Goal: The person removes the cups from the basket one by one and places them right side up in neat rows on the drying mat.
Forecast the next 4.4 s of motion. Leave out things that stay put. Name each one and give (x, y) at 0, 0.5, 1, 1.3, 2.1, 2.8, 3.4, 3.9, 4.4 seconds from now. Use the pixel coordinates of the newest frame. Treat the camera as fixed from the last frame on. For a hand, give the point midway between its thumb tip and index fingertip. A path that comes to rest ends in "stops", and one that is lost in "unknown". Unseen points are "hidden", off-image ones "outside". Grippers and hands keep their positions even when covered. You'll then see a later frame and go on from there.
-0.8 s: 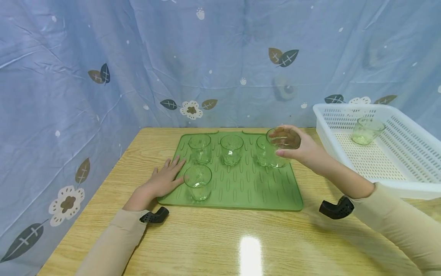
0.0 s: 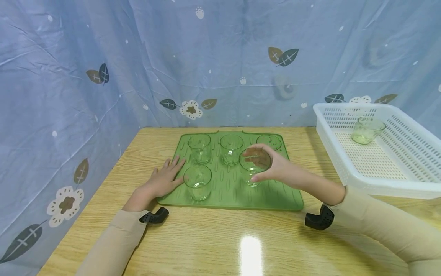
green glass cup: (254, 166) (240, 179) (231, 183) stops
right hand: (249, 165) (236, 176) (227, 181) (227, 182) (231, 179) (253, 153) (290, 114) (322, 100) (352, 88)

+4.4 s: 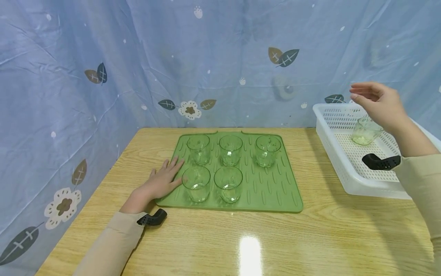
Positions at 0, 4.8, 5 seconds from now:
green glass cup: (367, 132) hidden (358, 133)

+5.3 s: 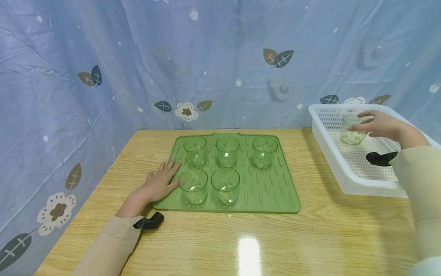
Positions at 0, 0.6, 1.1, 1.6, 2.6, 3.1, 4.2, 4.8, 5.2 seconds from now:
green glass cup: (354, 130) (353, 120) (360, 115) (361, 115) (354, 119) (335, 127) (287, 160) (276, 177) (269, 181)
right hand: (358, 121) (353, 112) (362, 104) (361, 106) (354, 111) (335, 120) (284, 157) (272, 175) (266, 179)

